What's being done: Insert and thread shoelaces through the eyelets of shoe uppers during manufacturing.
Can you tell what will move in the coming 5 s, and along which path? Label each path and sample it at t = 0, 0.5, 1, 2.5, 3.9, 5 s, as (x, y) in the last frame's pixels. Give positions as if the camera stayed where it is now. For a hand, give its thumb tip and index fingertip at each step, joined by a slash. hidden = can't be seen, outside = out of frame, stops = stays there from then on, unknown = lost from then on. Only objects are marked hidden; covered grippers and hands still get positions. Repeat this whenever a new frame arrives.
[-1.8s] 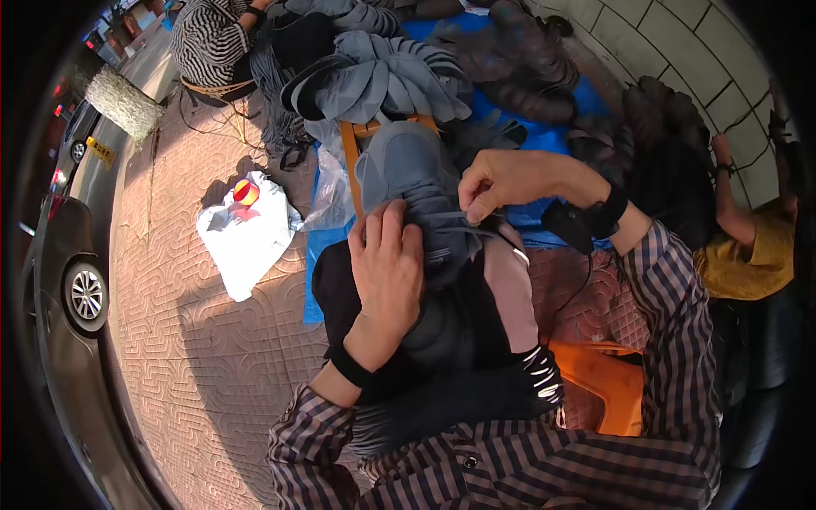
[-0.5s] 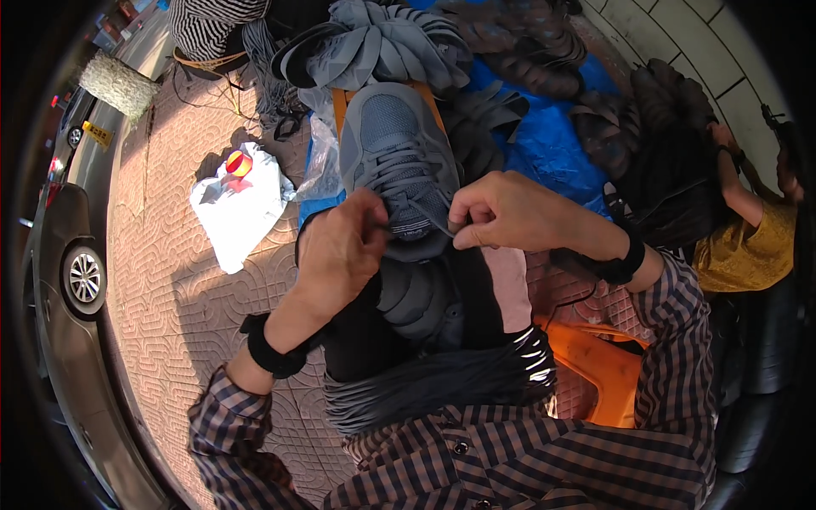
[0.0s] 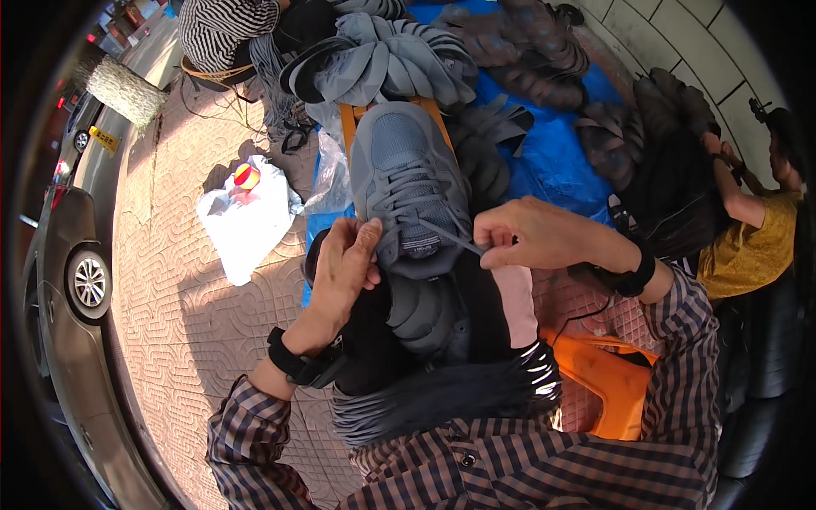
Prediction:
grey shoelace: (421, 210) (420, 208) (416, 208) (413, 203) (417, 194) (421, 205)
left hand: (382, 229)/(370, 236) (402, 251)/(367, 224) (337, 249)/(332, 237) (366, 241)/(366, 235) (439, 308)/(454, 289) (451, 322)/(453, 308)
right hand: (490, 262)/(497, 247) (475, 239)/(471, 207) (513, 198)/(499, 186) (470, 205)/(472, 194) (465, 196)/(466, 191) (438, 276)/(428, 256)

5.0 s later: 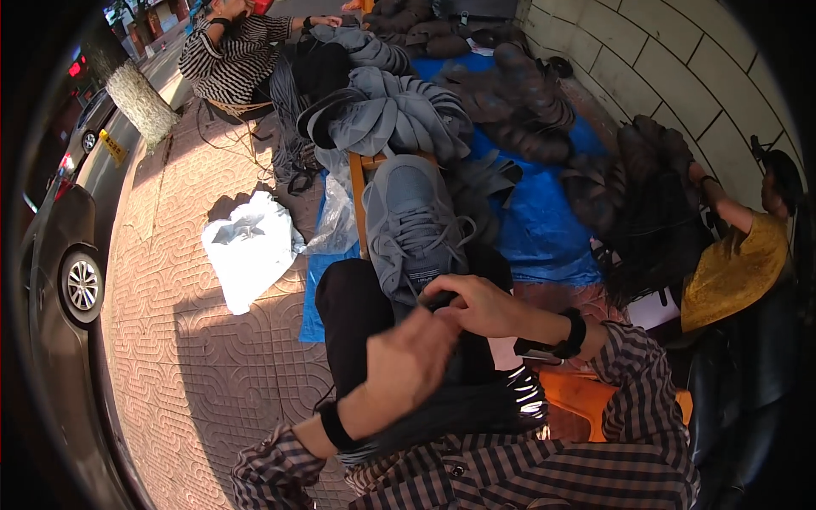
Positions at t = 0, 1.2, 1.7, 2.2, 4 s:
grey shoelace: (425, 249) (433, 269) (423, 250) (429, 252) (414, 285)
left hand: (448, 347)/(450, 334) (397, 290)/(397, 277) (460, 280)/(445, 263) (456, 278)/(466, 284) (447, 394)/(458, 385)
right hand: (437, 310)/(428, 294) (527, 294)/(521, 291) (461, 233)/(448, 217) (473, 240)/(451, 206) (415, 249)/(405, 252)

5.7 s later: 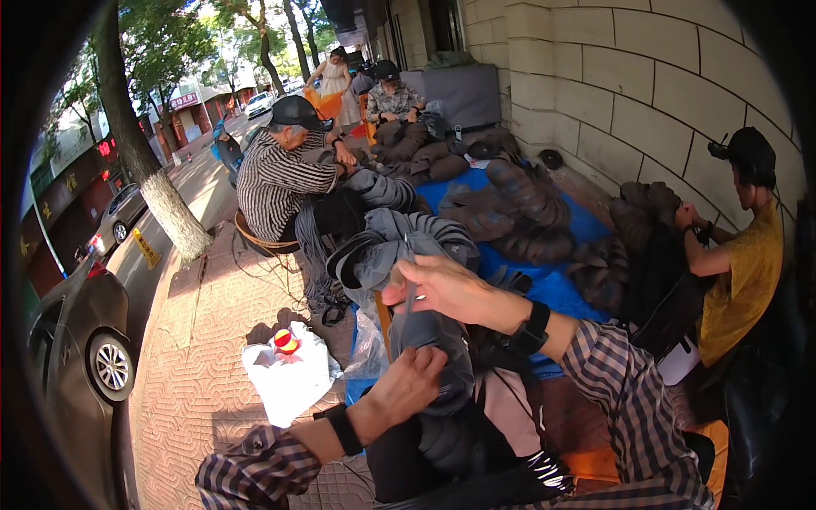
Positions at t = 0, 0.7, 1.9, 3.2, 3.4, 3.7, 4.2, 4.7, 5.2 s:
grey shoe upper: (430, 344) (428, 348) (428, 348) (426, 357) (429, 364) (434, 360) (381, 420) (376, 416) (365, 426)
grey shoelace: (409, 319) (441, 353) (429, 378) (429, 378) (429, 378) hidden hidden hidden hidden
stack of unlaced shoe uppers: hidden hidden hidden hidden hidden (451, 340) (451, 340) (421, 341) (433, 342)
left hand: (420, 383)/(427, 362) (435, 384)/(444, 378) (429, 425)/(430, 413) (419, 430)/(401, 398) (426, 445)/(407, 417) (432, 446)/(412, 432) (480, 438)/(479, 421) (431, 433)/(420, 415) (428, 439)/(424, 422)
right hand: (403, 261)/(392, 283) (455, 380)/(450, 384) (467, 414)/(478, 410) (465, 383)/(461, 340) (459, 376)/(457, 354) (464, 379)/(457, 360) (384, 443)/(375, 431) (426, 366)/(409, 350) (490, 349)/(482, 331)

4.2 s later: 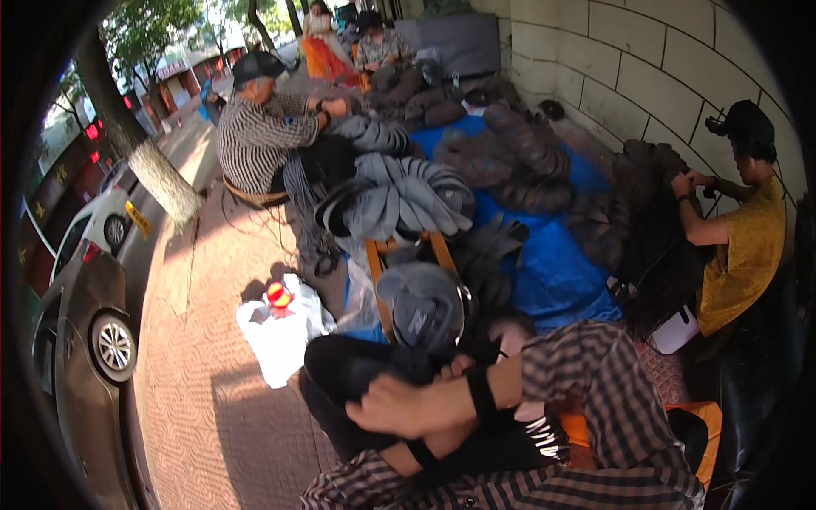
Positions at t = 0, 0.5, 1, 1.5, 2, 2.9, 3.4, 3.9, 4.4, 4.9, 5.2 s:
grey shoe upper: (370, 376) (365, 371) (353, 382) (359, 388) hidden hidden hidden hidden hidden hidden hidden
grey shoe upper: (425, 310) (413, 303) (416, 307) (419, 319) (410, 311) (409, 323) (428, 324) (427, 315) (430, 316) (433, 322) (433, 315)
stack of unlaced shoe uppers: (427, 293) (407, 292) (423, 292) (425, 302) (427, 301) (417, 305) (431, 302) (429, 294) stops
left hand: (471, 397)/(471, 378) (420, 391)/(409, 371) (417, 397)/(413, 379) (406, 400)/(404, 374) (431, 353)/(397, 323) (421, 374)/(410, 355) (449, 373)/(439, 358) (455, 388)/(448, 353) (407, 345)/(391, 335) (409, 357)/(399, 334) (407, 339)/(398, 318)
right hand: (371, 402)/(362, 390) (414, 318)/(396, 301) (482, 301)/(475, 281) (439, 315)/(436, 281) (451, 325)/(455, 334) (441, 309)/(442, 319) (461, 306)/(447, 297) (448, 331)/(451, 292) (459, 326)/(456, 287) (481, 346)/(473, 307) (480, 338)/(472, 300)

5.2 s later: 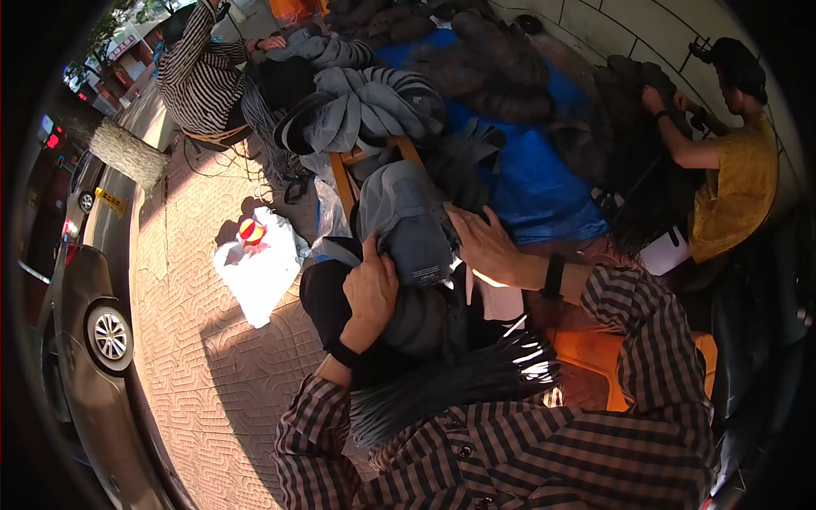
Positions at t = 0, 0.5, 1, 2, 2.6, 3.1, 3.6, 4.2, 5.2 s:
grey shoe upper: (408, 227) (406, 233) (405, 231) (405, 231) (405, 231) (405, 231) (405, 231) (392, 231) (390, 226)
grey shoelace: hidden hidden hidden (378, 275) (399, 221) (365, 276) (392, 285) (342, 312) (344, 310)
left hand: (382, 257)/(370, 234) (391, 291)/(371, 253) (432, 367)/(429, 365) (310, 308)/(320, 307) (228, 343)/(229, 340) (171, 364)/(171, 362) (306, 311)/(309, 301) (422, 282)/(417, 249) unknown
right hand: (462, 250)/(450, 208) (454, 255)/(445, 214) (486, 351)/(482, 347) (474, 239)/(458, 246) (578, 118)/(571, 109) (630, 144)/(626, 145) (457, 190)/(455, 190) (425, 222)/(426, 213) (419, 220)/(419, 215)

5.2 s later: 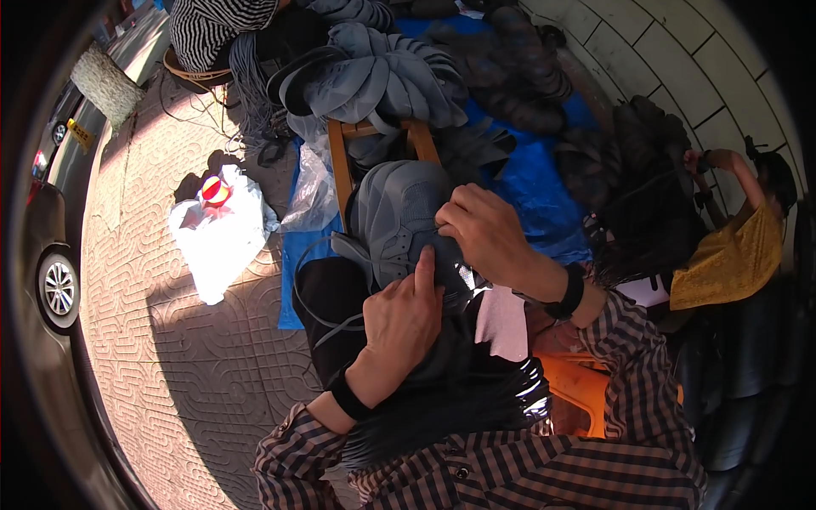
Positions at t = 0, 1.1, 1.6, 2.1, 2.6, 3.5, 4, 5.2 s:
grey shoe upper: (408, 229) (407, 238) (412, 211) (419, 229) (420, 237) stops
grey shoelace: (338, 326) (334, 333) (306, 313) (367, 293) (429, 271) (440, 225) (448, 231) (343, 310)
right hand: (445, 229)/(450, 225) (444, 235)/(433, 222) (444, 230)/(425, 206) (445, 306)/(438, 281) (481, 249)/(481, 239) (653, 140)/(643, 127) (652, 162)/(647, 162) (469, 224)/(463, 219)

